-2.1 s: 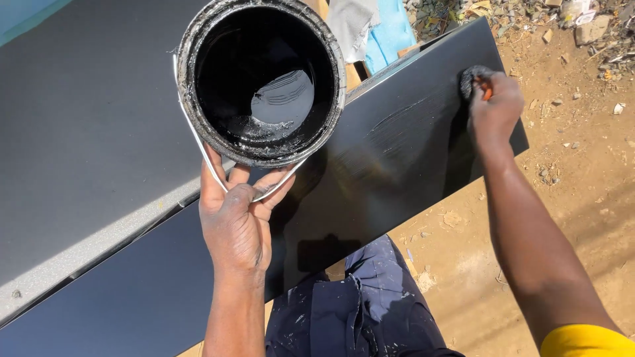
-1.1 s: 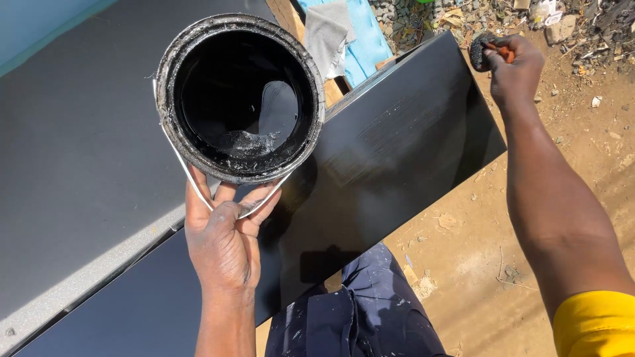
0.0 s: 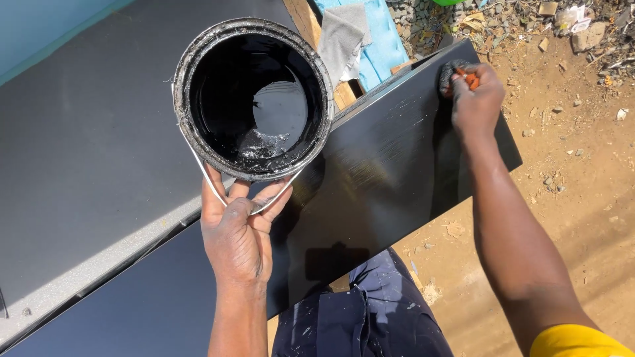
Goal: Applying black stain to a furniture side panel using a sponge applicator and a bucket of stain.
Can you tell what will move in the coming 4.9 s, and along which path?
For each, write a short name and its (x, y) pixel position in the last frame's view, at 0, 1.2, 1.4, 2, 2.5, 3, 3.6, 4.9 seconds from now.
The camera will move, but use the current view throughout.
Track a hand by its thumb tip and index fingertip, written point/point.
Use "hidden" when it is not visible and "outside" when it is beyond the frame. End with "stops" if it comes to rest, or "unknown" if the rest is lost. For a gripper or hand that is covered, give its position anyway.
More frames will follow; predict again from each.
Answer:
open can of black stain: (253, 99) (191, 144) (120, 206) outside outside outside outside outside
orange and black sponge applicator: (457, 79) (368, 96) (367, 144) (362, 317) outside outside outside outside
left hand: (253, 208)/(218, 141) (203, 267)/(157, 195) (141, 335)/(88, 249) outside outside outside outside outside
right hand: (458, 77)/(461, 76) (371, 94)/(376, 100) (267, 171)/(273, 166) (373, 331)/(374, 303) outside outside outside outside

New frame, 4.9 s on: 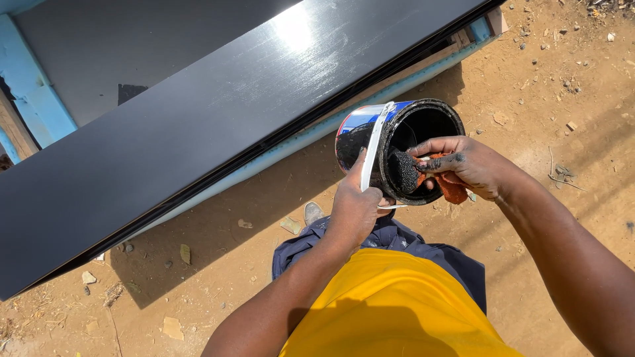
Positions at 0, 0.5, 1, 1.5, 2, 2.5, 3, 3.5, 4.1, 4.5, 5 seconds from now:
open can of black stain: (399, 152) (403, 160) (395, 157) (396, 155) (403, 159) (400, 156) (405, 157) (407, 129) (375, 6) outside outside
orange and black sponge applicator: (419, 172) (419, 174) (419, 182) (416, 165) (405, 163) (420, 186) (427, 183) (439, 161) (434, 53) (403, 55) (404, 62)
left hand: (374, 197)/(364, 151) (379, 201)/(368, 154) (374, 199)/(362, 154) (374, 198)/(363, 153) (378, 200)/(368, 153) (376, 197)/(368, 152) (380, 196)/(374, 151) (382, 168)/(372, 129) (368, 62)/(340, 30) (355, 37)/(326, 9) (338, 27)/outside
right hand: (417, 168)/(408, 157) (420, 163)/(412, 159) (413, 173)/(410, 171) (416, 158)/(413, 154) (412, 161)/(409, 165) (418, 177)/(413, 166) (420, 168)/(413, 169) (431, 144)/(420, 144) (438, 45)/(439, 39) (398, 62)/(406, 61) (399, 65)/(406, 66)

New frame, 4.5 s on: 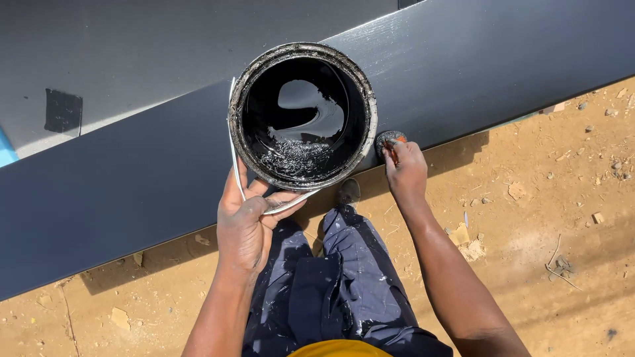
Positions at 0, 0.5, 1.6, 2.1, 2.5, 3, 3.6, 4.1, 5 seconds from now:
open can of black stain: (303, 117) (296, 104) (335, 31) (326, 20) (327, 22) (336, 32) (322, 29) (345, 47) (403, 64)
orange and black sponge applicator: (391, 145) (390, 153) (309, 184) (514, 94) (378, 143) (401, 122) (345, 148) (400, 115) (565, 111)
left hand: (272, 209)/(248, 143) (245, 198)/(230, 125) (283, 124)/(273, 51) (287, 123)/(271, 45) (284, 116)/(269, 51) (293, 124)/(276, 61) (278, 120)/(261, 56) (296, 127)/(287, 63) (358, 133)/(344, 68)
right hand: (383, 151)/(392, 154) (383, 155)/(390, 159) (306, 186)/(306, 188) (512, 95)/(519, 88) (374, 144)/(376, 144) (402, 129)/(407, 128) (343, 153)/(343, 156) (398, 121)/(402, 119) (570, 109)/(578, 110)

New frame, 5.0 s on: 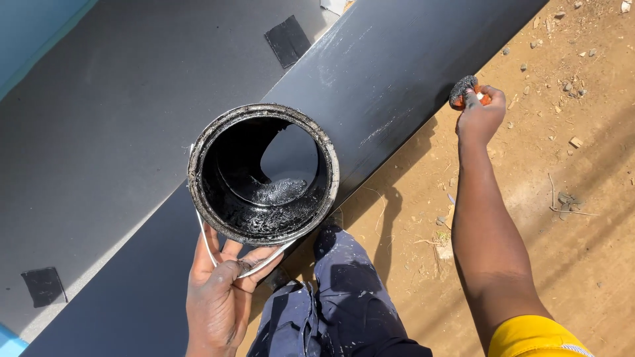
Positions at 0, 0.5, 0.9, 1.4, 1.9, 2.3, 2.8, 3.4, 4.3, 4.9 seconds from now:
open can of black stain: (263, 175) (197, 317) outside outside outside outside outside outside outside outside
orange and black sponge applicator: (468, 94) (310, 251) (332, 287) outside (267, 348) outside outside outside outside outside
left hand: (243, 262)/(214, 203) outside/(151, 340) outside outside outside outside outside outside outside outside
right hand: (471, 90)/(478, 89) (305, 241)/(307, 237) (341, 284)/(335, 273) outside (273, 352)/(278, 350) outside outside outside outside outside

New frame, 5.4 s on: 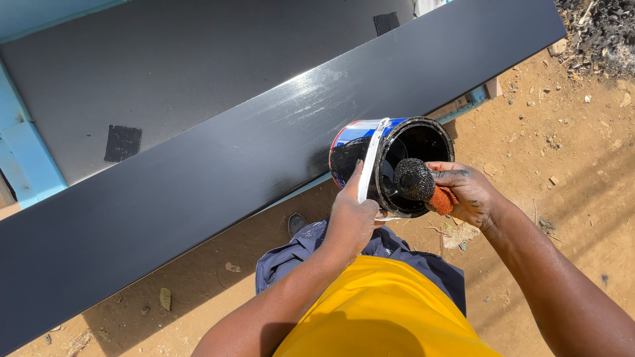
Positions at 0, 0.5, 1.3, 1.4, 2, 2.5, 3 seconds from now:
open can of black stain: (392, 166) (390, 160) (396, 101) (398, 94) (396, 82) (401, 78) (403, 83)
orange and black sponge applicator: (424, 186) (410, 180) (412, 132) (419, 132) (434, 112) (408, 94) (409, 93)
left hand: (374, 207)/(360, 163) (369, 202)/(358, 157) (379, 143)/(361, 108) (386, 137)/(366, 100) (380, 125)/(361, 91) (385, 129)/(366, 87) (389, 135)/(369, 91)
right hand: (423, 174)/(414, 167) (412, 170)/(403, 166) (400, 130)/(400, 125) (408, 126)/(409, 124) (422, 106)/(417, 104) (418, 95)/(413, 90) (421, 103)/(417, 86)

